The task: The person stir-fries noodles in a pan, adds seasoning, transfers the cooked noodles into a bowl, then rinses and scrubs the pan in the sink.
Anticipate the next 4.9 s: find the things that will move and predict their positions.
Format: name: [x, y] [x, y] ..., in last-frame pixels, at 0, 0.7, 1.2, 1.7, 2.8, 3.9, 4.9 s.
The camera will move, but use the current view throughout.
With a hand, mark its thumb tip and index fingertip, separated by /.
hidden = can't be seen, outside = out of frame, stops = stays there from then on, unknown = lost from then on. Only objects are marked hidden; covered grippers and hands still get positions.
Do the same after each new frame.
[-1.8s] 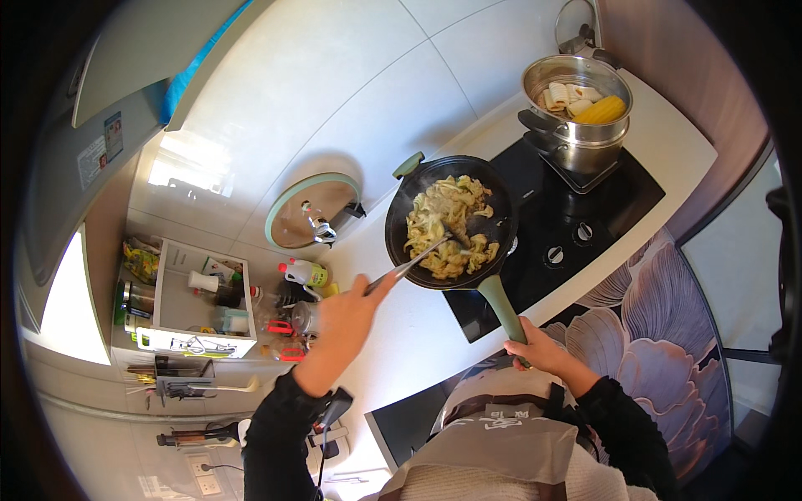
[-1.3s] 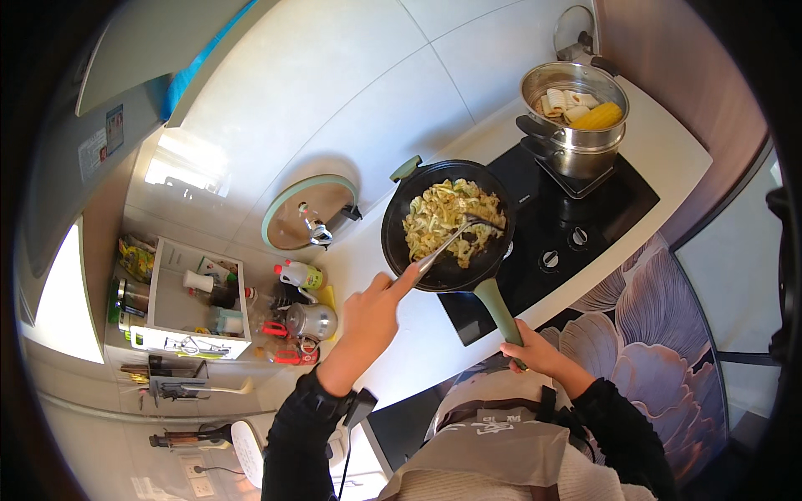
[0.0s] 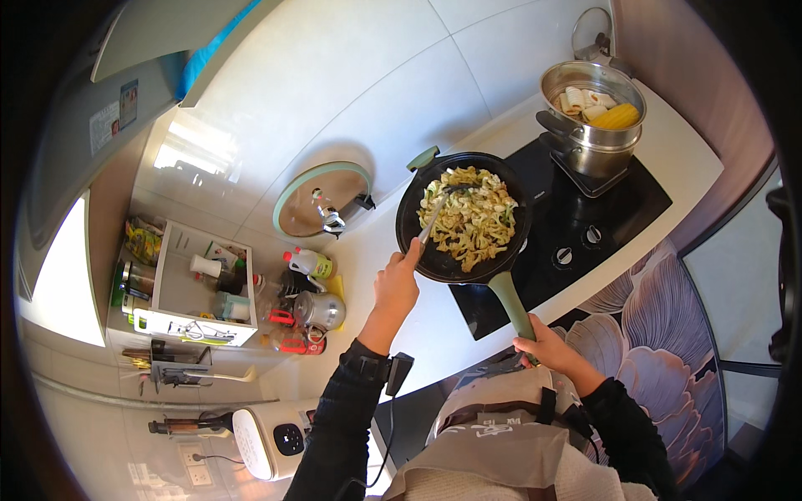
metal spatula with wooden handle: [431, 222] [437, 244] [412, 240] [424, 226] [408, 236] [414, 259] [384, 248]
left hand: [403, 277]/[417, 241] [390, 304]/[410, 267] [374, 290]/[383, 252] [394, 245]/[412, 222] [363, 274]/[376, 247] [397, 286]/[401, 272] [355, 251]/[360, 254]

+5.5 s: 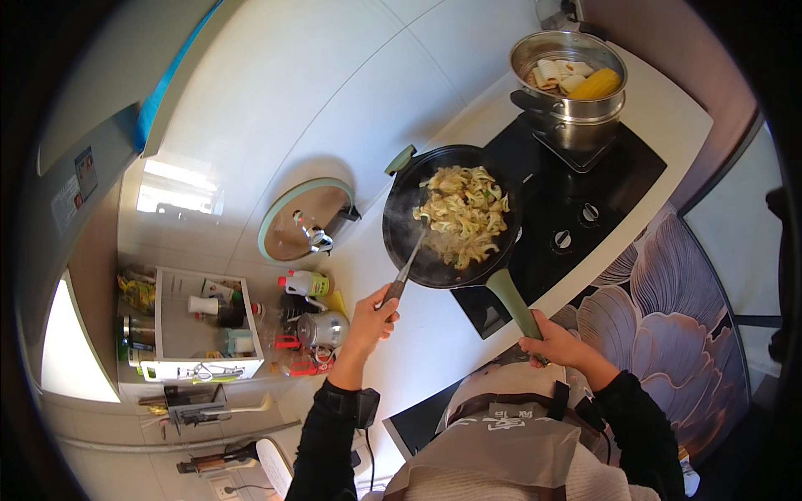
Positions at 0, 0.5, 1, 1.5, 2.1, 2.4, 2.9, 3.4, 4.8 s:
metal spatula with wooden handle: [409, 263] [387, 266] [414, 215] [377, 293] [417, 262] [390, 300] [429, 263] [411, 267] [437, 286]
black wok with green handle: [452, 217] [456, 217] [457, 217] [453, 217] [451, 218] [448, 219] [443, 223] [440, 225] [528, 332]
left hand: [397, 301]/[397, 284] [345, 339]/[352, 302] [380, 257]/[395, 228] [321, 345]/[353, 305] [372, 309]/[401, 277] [346, 347]/[373, 314] [402, 306]/[421, 275] [398, 328]/[406, 292] [444, 353]/[437, 317]
right hand: [519, 343]/[521, 321] [517, 342]/[518, 320] [517, 343]/[517, 316] [520, 343]/[519, 319] [521, 341]/[522, 319] [523, 339]/[524, 318] [527, 338]/[529, 317] [538, 327]/[538, 319] [606, 268]/[604, 264]

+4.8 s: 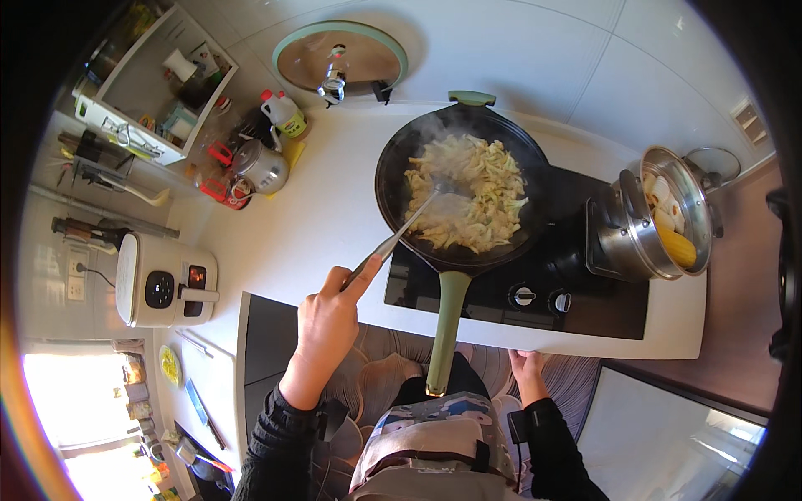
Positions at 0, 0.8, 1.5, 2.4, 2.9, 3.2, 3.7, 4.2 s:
metal spatula with wooden handle: [400, 233] [372, 288] stops
pull-out dish rack drawer: hidden hidden [504, 365] [496, 390] [486, 396] [485, 393] [487, 396] [495, 386]
left hand: [349, 295]/[372, 259] [350, 363]/[355, 356] [434, 403]/[436, 385] [422, 418]/[431, 402] [423, 420]/[430, 403] [425, 426]/[431, 411] [424, 429]/[430, 413] [457, 343]/[452, 335]
right hand: [526, 342]/[526, 337] [527, 340]/[534, 328] [523, 393]/[527, 382] [531, 422]/[530, 417] [523, 383]/[530, 361] [499, 379]/[509, 350] [503, 389]/[516, 368] [495, 354]/[498, 351]

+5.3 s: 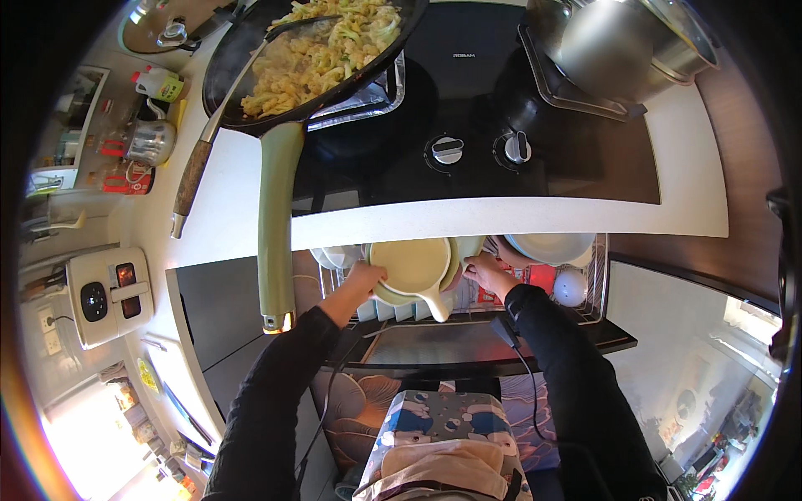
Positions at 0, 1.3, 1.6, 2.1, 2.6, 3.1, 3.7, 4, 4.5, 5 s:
metal spatula with wooden handle: [214, 120] [214, 120] [214, 120] [214, 120] [214, 120] [214, 120] [214, 120] [214, 120] [96, 143] [220, 31]
black wok with green handle: [313, 60] [313, 60] [313, 60] [313, 60] [313, 60] [313, 60] [289, 36] [314, 41] [284, 22] [284, 17]
pale yellow scalloped bowl: [459, 254] [595, 361] [598, 357] outside [161, 309] [214, 195] [220, 177] [183, 171] stops
stacked cream handled bowl and green dish: [410, 267] [432, 244] [434, 239] hidden hidden hidden hidden hidden hidden hidden
left hand: [386, 274]/[384, 271] [410, 247]/[408, 242] [414, 238]/[418, 226] [275, 481]/[311, 425] [176, 351]/[189, 338] [218, 231]/[230, 222] [197, 206]/[202, 203] [216, 187]/[202, 149] [89, 213]/[97, 161] [176, 151]/[185, 84]
right hand: [462, 258]/[460, 253] [623, 398]/[620, 362] [622, 411]/[628, 370] outside/[480, 428] [410, 400]/[402, 371] [375, 229]/[382, 220] [338, 236]/[339, 231] [435, 180]/[461, 155] [292, 252]/[307, 244] [284, 254]/[297, 246]

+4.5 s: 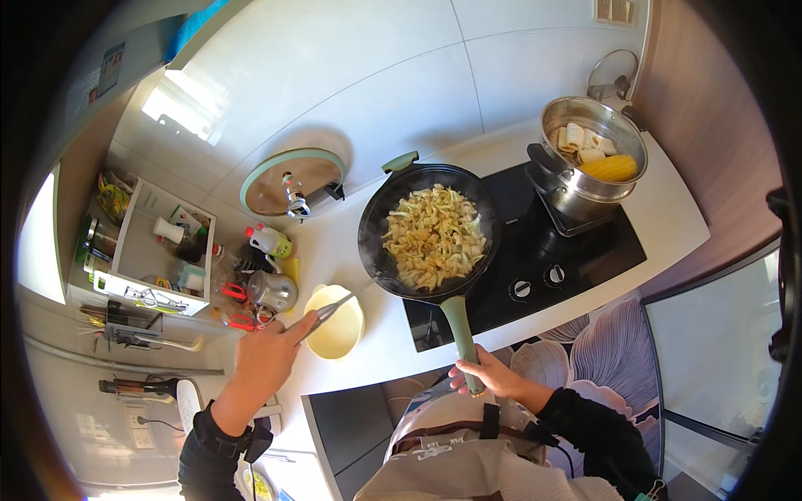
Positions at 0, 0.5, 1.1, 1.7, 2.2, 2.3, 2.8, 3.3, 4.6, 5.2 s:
metal spatula with wooden handle: [338, 303] [417, 248] [375, 297] [402, 259] [408, 275] [412, 251] [359, 264] [364, 244] [394, 205] [377, 255]
left hand: [299, 346]/[315, 312] [381, 311]/[390, 273] [336, 345]/[349, 309] [369, 311]/[380, 277] [372, 330]/[381, 292] [380, 314]/[389, 276] [294, 300]/[322, 264] [304, 260]/[334, 237] [343, 224]/[372, 203] [335, 282]/[342, 267]
right hand: [458, 361]/[458, 357] [454, 363]/[455, 359] [515, 293]/[523, 281] [502, 306]/[507, 311] [453, 356]/[452, 355] [453, 356]/[453, 355] [453, 345]/[452, 347] [451, 345]/[450, 348] stops

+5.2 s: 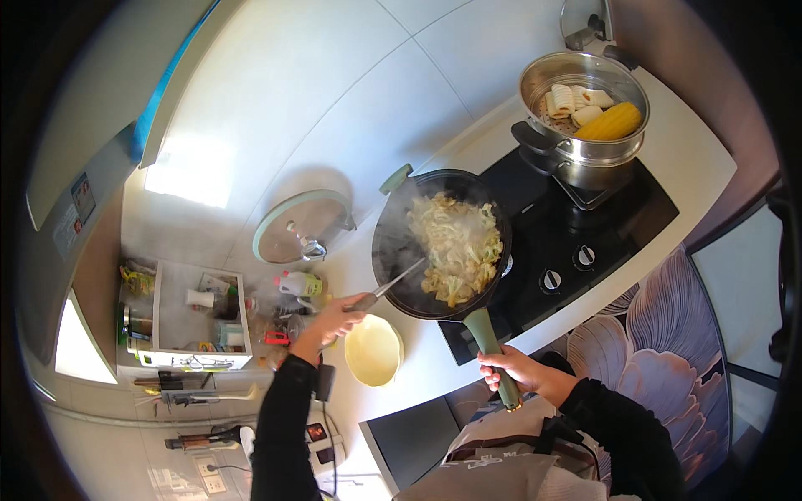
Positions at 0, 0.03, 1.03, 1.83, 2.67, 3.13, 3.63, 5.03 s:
metal spatula with wooden handle: [393, 282] [393, 283] [429, 305] [404, 308] [410, 289] [414, 335] [395, 329] [424, 319]
left hand: [359, 316]/[365, 299] [368, 319]/[372, 299] [405, 334]/[412, 322] [365, 374]/[379, 340] [362, 330]/[392, 305] [406, 380]/[395, 351] [380, 375]/[380, 343] [400, 352]/[407, 339]
right hand: [479, 358]/[480, 360] [480, 358]/[480, 359] [477, 357]/[479, 359] [478, 355]/[485, 358] [482, 350]/[479, 352] [486, 345]/[486, 345] [483, 340]/[499, 346] [486, 361]/[490, 357]

